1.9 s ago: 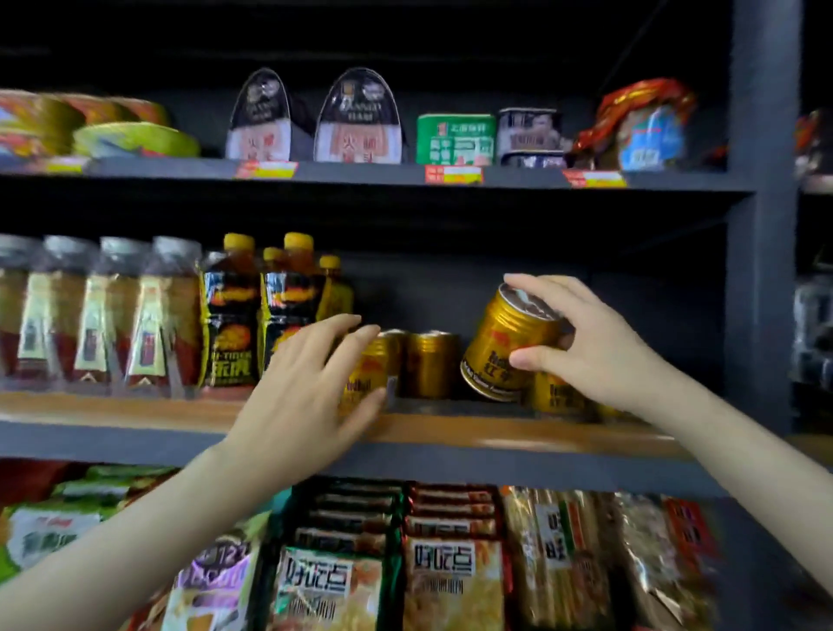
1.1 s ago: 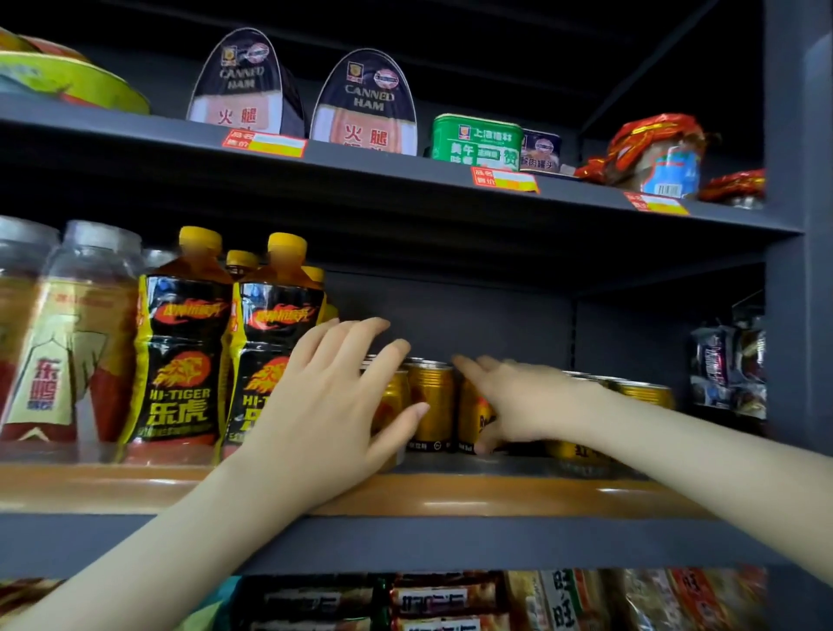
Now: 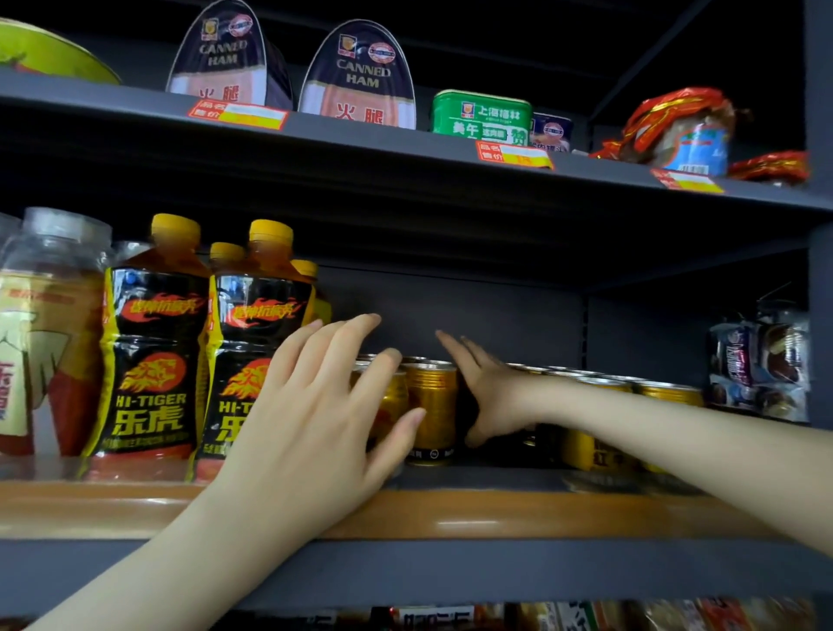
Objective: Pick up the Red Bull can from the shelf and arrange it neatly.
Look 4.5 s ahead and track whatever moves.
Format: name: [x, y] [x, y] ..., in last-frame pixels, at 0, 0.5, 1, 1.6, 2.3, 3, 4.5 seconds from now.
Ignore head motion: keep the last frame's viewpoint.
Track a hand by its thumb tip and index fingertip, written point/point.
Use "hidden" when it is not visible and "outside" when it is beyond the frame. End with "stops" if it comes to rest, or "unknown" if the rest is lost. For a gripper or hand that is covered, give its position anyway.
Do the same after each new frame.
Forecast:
gold Red Bull can: [491, 417] [505, 428] [505, 428] [505, 428] hidden hidden hidden
gold Red Bull can: [429, 411] [426, 406] [558, 371] hidden hidden hidden [516, 386]
left hand: [409, 400]/[376, 361] [404, 403]/[379, 374] [460, 450]/[424, 340] unknown
right hand: [466, 438]/[439, 326] [404, 418]/[418, 348] [546, 425]/[546, 291] unknown

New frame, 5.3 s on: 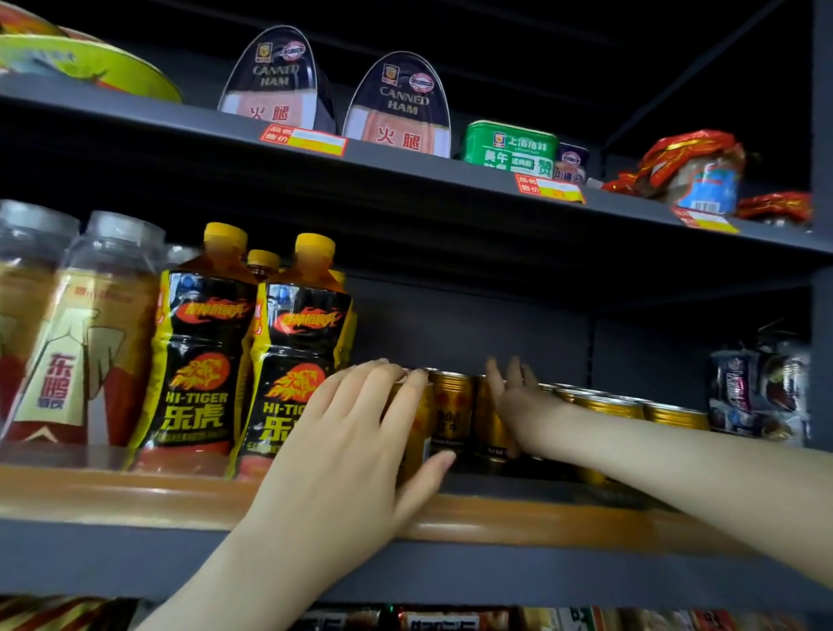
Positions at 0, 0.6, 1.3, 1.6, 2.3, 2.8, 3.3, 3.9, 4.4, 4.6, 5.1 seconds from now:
gold Red Bull can: [495, 419] hidden hidden [525, 424] stops
gold Red Bull can: [449, 410] [442, 407] [456, 399] [526, 353] hidden hidden hidden hidden hidden hidden hidden
right hand: [500, 436]/[493, 355] [446, 443]/[437, 350] [466, 422]/[425, 368] [539, 376]/[499, 343] unknown

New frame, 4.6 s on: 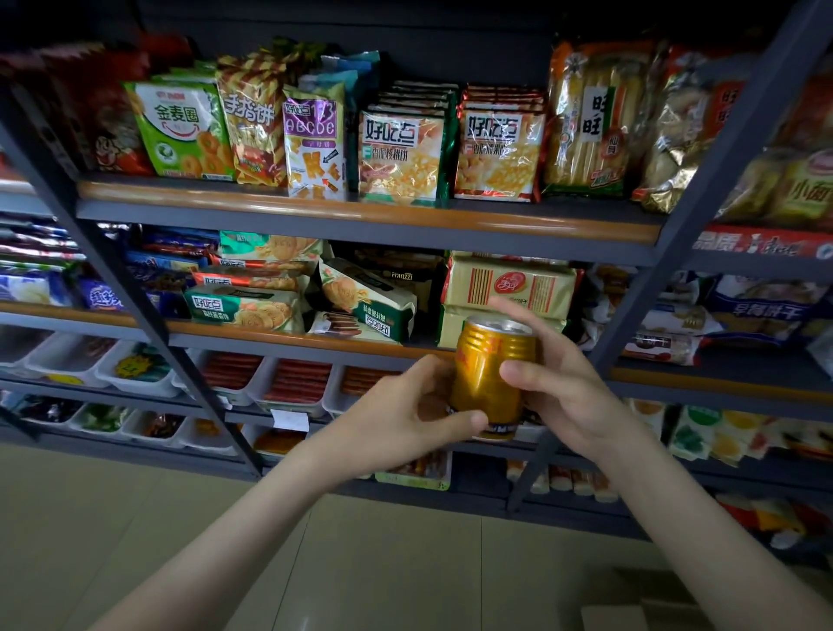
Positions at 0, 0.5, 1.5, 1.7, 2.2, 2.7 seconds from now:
gold Red Bull can: [492, 376] [514, 364] [528, 359] [542, 355] [608, 203] outside
left hand: [495, 423]/[473, 375] [519, 395]/[528, 308] [515, 380]/[533, 301] [529, 362]/[550, 292] [512, 204]/[545, 151] outside
right hand: [497, 374]/[484, 302] [522, 433]/[516, 279] [512, 381]/[508, 292] [561, 313]/[532, 286] [625, 199]/[625, 135] outside

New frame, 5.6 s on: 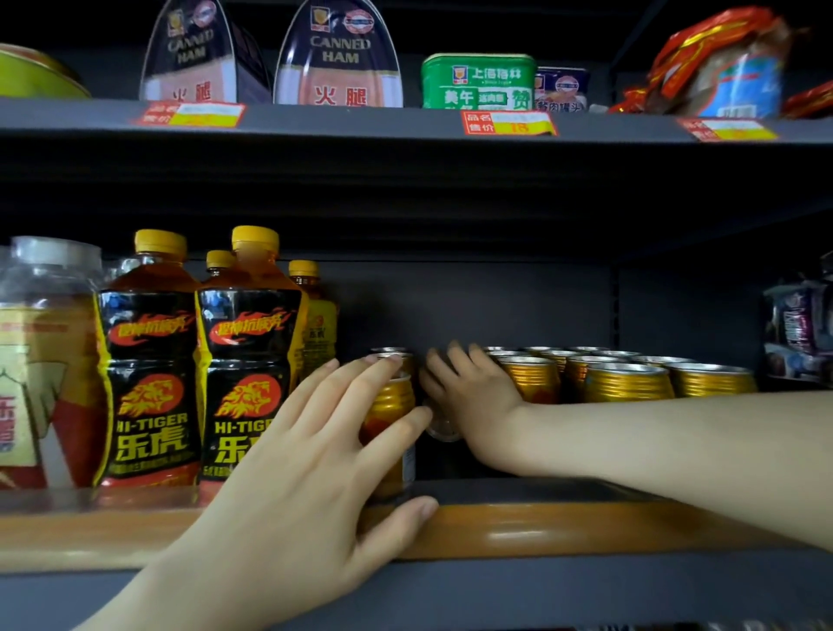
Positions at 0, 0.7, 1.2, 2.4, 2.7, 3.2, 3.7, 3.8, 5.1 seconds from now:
gold Red Bull can: [444, 406] [444, 375] [570, 363] hidden hidden hidden hidden hidden hidden
right hand: [439, 394]/[412, 349] [462, 382]/[451, 379] [552, 441]/[627, 338] unknown

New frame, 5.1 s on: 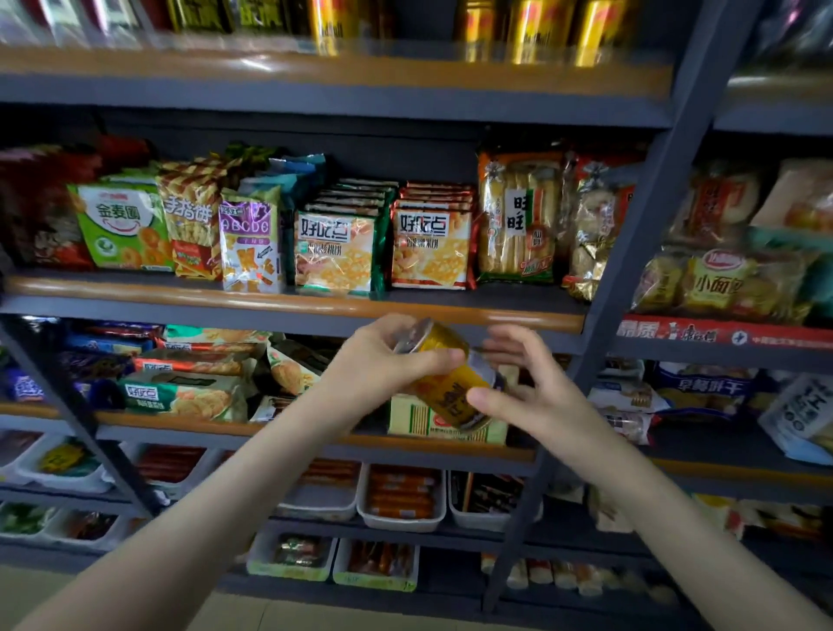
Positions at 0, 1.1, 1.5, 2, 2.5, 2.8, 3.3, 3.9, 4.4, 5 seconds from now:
gold Red Bull can: [449, 373] outside [464, 24] [476, 24] stops
gold Red Bull can: [337, 25] [337, 25] [337, 25] [337, 25] [338, 17] outside [394, 210] [404, 399] [402, 395] [365, 406]
left hand: [469, 354]/[441, 338] [357, 42]/[355, 0] [361, 44]/[358, 6] [293, 0]/outside [287, 0]/outside [295, 10]/outside [406, 228]/[387, 173] [393, 421]/[387, 345] [375, 420]/[352, 345] [350, 373]/[344, 375]
right hand: [455, 394]/[477, 331] [435, 10]/outside [439, 41]/outside [395, 9]/outside [304, 10]/outside outside [364, 246]/[383, 110] [370, 437]/[385, 350] [414, 377]/[378, 387] [342, 415]/[362, 383]

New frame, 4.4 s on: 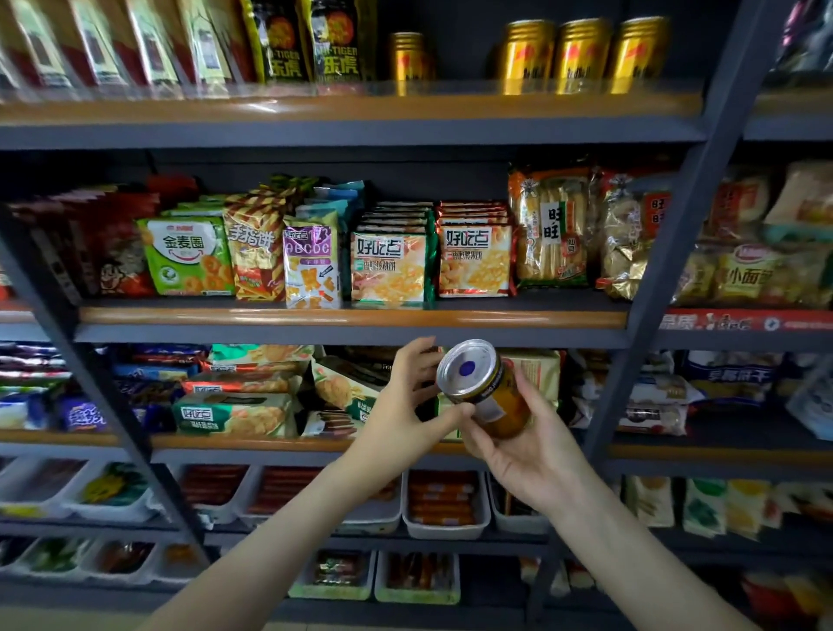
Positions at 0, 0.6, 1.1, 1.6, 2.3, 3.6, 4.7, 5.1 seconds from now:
gold Red Bull can: [483, 388] [451, 399] [429, 388] [429, 360] [441, 361] [514, 111] [454, 71] [459, 87]
left hand: [472, 408]/[443, 342] [451, 365]/[432, 371] [415, 421]/[427, 327] [435, 348]/[442, 374] [430, 346]/[461, 374] [507, 195]/[501, 110] [365, 43]/outside [364, 41]/outside
right hand: [504, 367]/[464, 380] [452, 401]/[451, 378] [444, 348]/[411, 391] [436, 349]/[432, 326] [445, 350]/[454, 305] [498, 154]/outside [454, 102]/[440, 25] [457, 110]/outside

